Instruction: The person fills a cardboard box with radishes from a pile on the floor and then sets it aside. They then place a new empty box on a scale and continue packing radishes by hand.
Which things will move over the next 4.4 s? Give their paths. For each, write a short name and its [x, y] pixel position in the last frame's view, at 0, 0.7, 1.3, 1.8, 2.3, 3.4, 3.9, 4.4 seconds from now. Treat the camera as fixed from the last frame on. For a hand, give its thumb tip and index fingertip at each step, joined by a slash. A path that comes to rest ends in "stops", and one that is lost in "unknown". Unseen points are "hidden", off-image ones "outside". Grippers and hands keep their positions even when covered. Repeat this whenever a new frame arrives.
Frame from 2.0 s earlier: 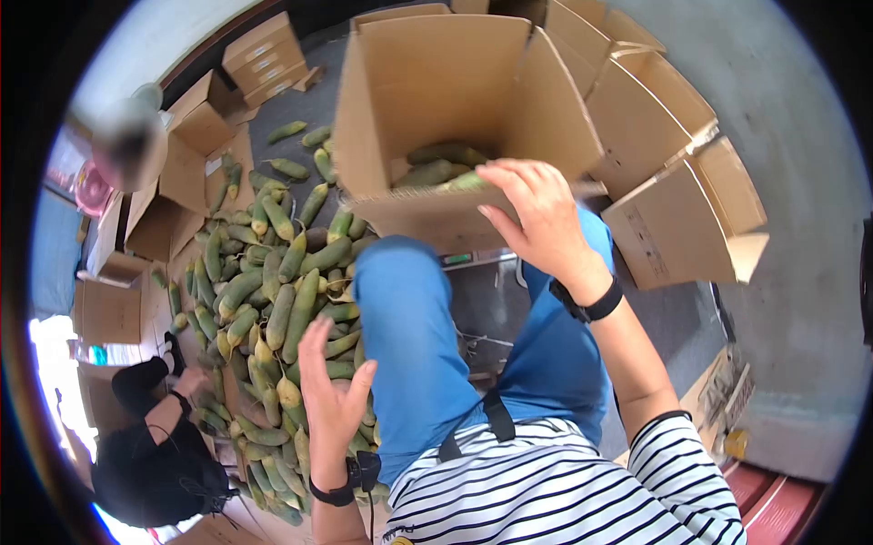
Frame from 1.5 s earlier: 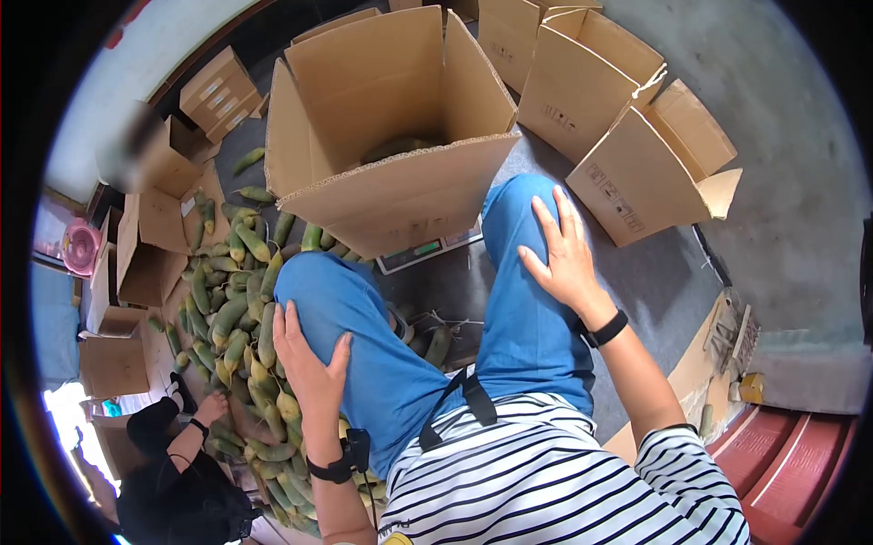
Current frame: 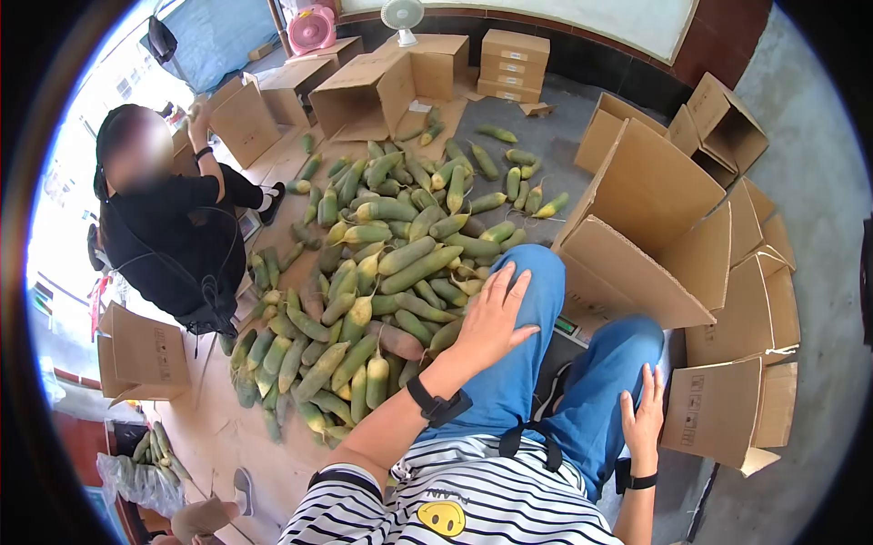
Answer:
left hand: [532, 332]/[525, 274] [492, 211]/[459, 173] [541, 310]/[546, 260] [404, 199]/[400, 196] [534, 330]/[528, 265] [614, 158]/[596, 168] [606, 174]/[591, 174] [607, 177]/[595, 180]
right hand: [627, 396]/[649, 367] [605, 388]/[626, 357] [601, 392]/[624, 359] [535, 301]/[539, 243] [606, 400]/[608, 386] [685, 367]/[669, 344] [771, 294]/[756, 321] [716, 252]/[723, 271]

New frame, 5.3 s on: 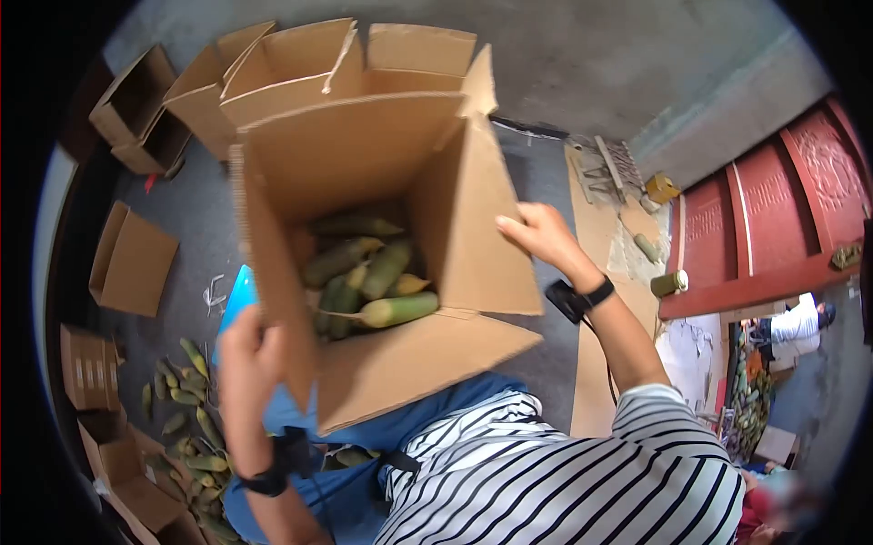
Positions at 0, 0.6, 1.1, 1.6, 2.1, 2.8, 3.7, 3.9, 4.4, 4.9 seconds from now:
open cardboard box with radishes: [382, 252] [628, 281] [645, 267] [645, 267] [645, 267] [645, 267] hidden hidden hidden hidden
empty open cardboard box: [409, 68] [409, 68] [417, 104] [443, 196] [436, 216] [424, 212] [433, 216] [449, 194] [431, 113] [438, 97]
left hand: [276, 327]/[277, 322] [446, 312]/[429, 305] [304, 443]/[270, 423] [314, 353]/[279, 321] [351, 273]/[342, 265] [341, 278]/[333, 275] [351, 275]/[348, 268] [360, 244]/[358, 234] [354, 253]/[339, 219] [328, 352]/[302, 330]
right hand: [499, 222]/[513, 230] [666, 238]/[667, 227] [440, 133]/[442, 129] [515, 281]/[511, 273] [691, 152]/[692, 136] [532, 203]/[538, 204] [539, 201]/[539, 212] [558, 186]/[556, 198] [525, 125]/[533, 122] [389, 116]/[382, 108]

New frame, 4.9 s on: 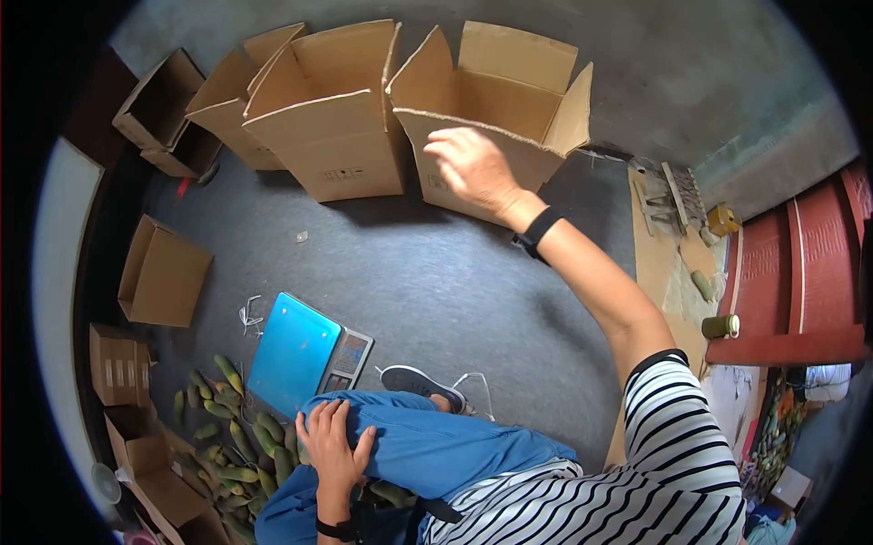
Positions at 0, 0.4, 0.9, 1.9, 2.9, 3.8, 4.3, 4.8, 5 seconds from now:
tall open cardboard box: [327, 116] [311, 125] [323, 145] [416, 274] [214, 376] [219, 365] stops
left hand: [371, 431]/[343, 406] [363, 417]/[340, 402] [357, 416]/[336, 402] [341, 357]/[337, 348] [184, 484]/[184, 473] [294, 541]/outside [301, 533]/[259, 538] outside outside
right hand: [443, 163]/[434, 151] [342, 114]/[345, 89] [351, 172]/[349, 169] [535, 244]/[538, 232] [227, 307]/[241, 292] [453, 357]/[449, 348] unknown

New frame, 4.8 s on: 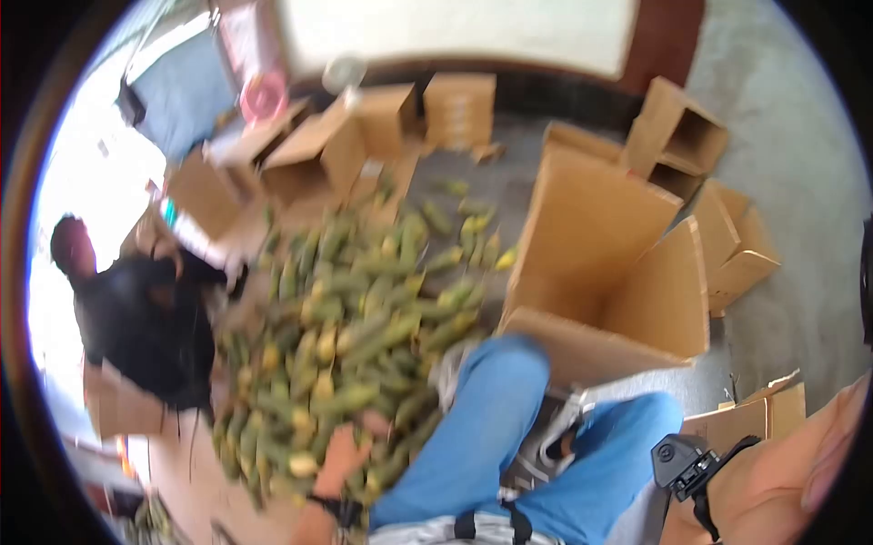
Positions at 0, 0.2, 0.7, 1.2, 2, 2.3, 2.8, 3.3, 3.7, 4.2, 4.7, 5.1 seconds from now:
green radish: [346, 399] [346, 399] [346, 399] [363, 410] [615, 285] [533, 326] [533, 326] [533, 326] [533, 326] hidden hidden hidden
green radish with yellow tip: [286, 447] [286, 447] [286, 447] [286, 447] [286, 447] [286, 447] [286, 447] [324, 421] [540, 278] [542, 335] [529, 315] hidden
left hand: [370, 446]/[357, 428] [349, 462]/[333, 447] [342, 419]/[330, 396] [351, 431]/[341, 406] [593, 312]/[590, 257] [490, 334]/[486, 301] [300, 452]/[296, 466] [333, 432]/[338, 433] [501, 336]/[483, 276] [521, 371]/[524, 339] [254, 391]/[241, 385] [311, 408]/[298, 427]
right hand: [798, 441]/[860, 332] [683, 544]/[734, 453] [591, 332]/[596, 300] [586, 354]/[597, 349] [587, 375]/[593, 367] [588, 372]/[591, 362] [587, 368]/[586, 358] [585, 374]/[587, 363] [584, 376]/[588, 369] [585, 377]/[585, 366] [585, 363]/[586, 357] [582, 361]/[583, 353]

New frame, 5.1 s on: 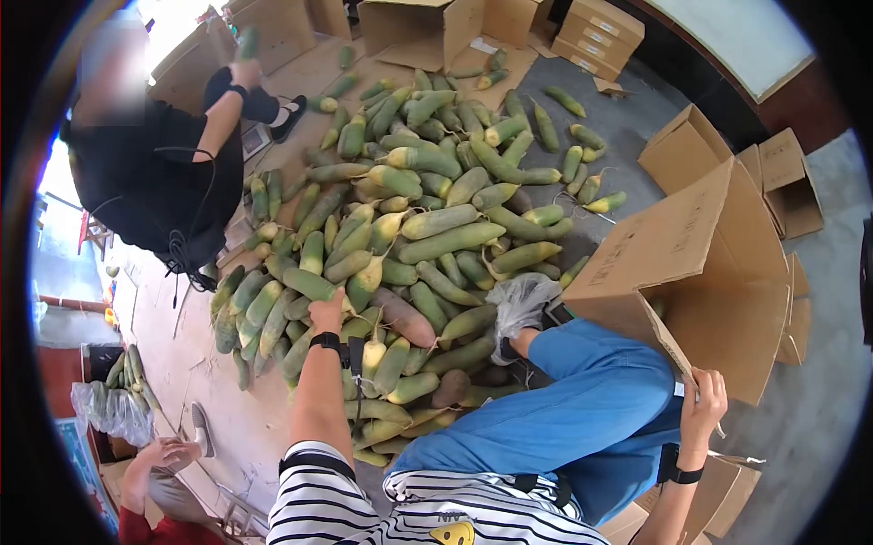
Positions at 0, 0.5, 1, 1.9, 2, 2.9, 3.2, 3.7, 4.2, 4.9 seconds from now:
green radish with pale tip: [312, 286] [396, 311] [738, 352] hidden hidden hidden hidden hidden hidden hidden
long dusty green radish: [297, 354] [297, 354] [297, 354] [297, 354] [297, 354] [322, 367] [561, 307] hidden hidden hidden
green radish: [352, 335] [352, 335] [352, 335] [352, 335] [352, 335] [352, 335] [352, 335] [352, 335] [355, 329] [567, 307]
left hand: [345, 290]/[321, 305] [395, 337]/[395, 331] [716, 376]/[743, 310] [409, 371]/[396, 355] [398, 358]/[386, 342] [351, 361]/[340, 336] [539, 338]/[508, 263] [474, 315]/[454, 274] [356, 344]/[343, 325] [583, 350]/[569, 277]

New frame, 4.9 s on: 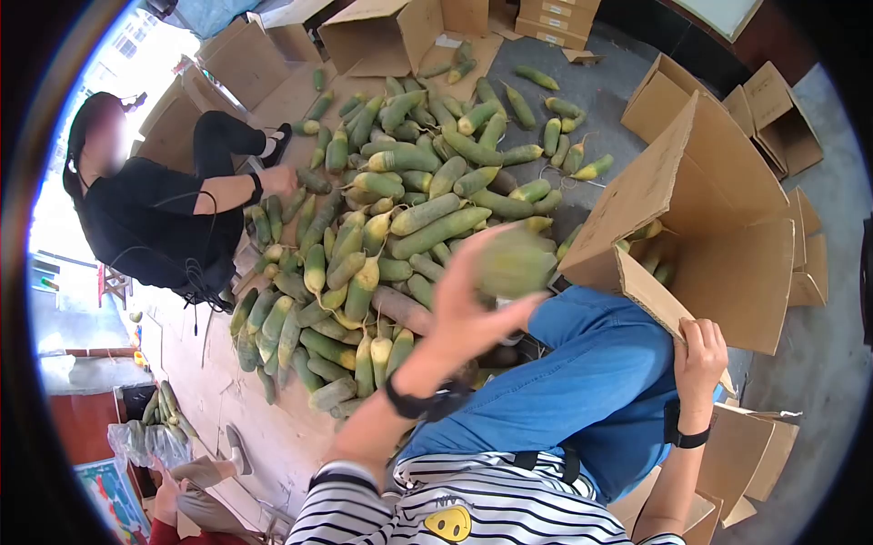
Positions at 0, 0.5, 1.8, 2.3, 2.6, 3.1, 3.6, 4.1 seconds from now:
gray-green radish with thin root: [400, 353] hidden [709, 282] hidden hidden hidden hidden hidden
green and yellow radish with long root: [381, 358] [381, 358] [381, 358] [381, 358] [386, 362] [382, 370] [699, 246] [714, 304]
left hand: [536, 303]/[508, 232] [489, 307]/[473, 283] [677, 283]/[682, 215] [394, 379]/[380, 365] [393, 347]/[374, 332] [396, 371]/[384, 348] [692, 269]/[676, 201] [477, 366]/[474, 343]
right hand: [682, 336]/[686, 324] [682, 337]/[687, 326] [677, 347]/[683, 340] [672, 343]/[680, 333] [673, 340]/[679, 331] [667, 347]/[681, 338] [665, 349]/[684, 344] [724, 366]/[729, 360]

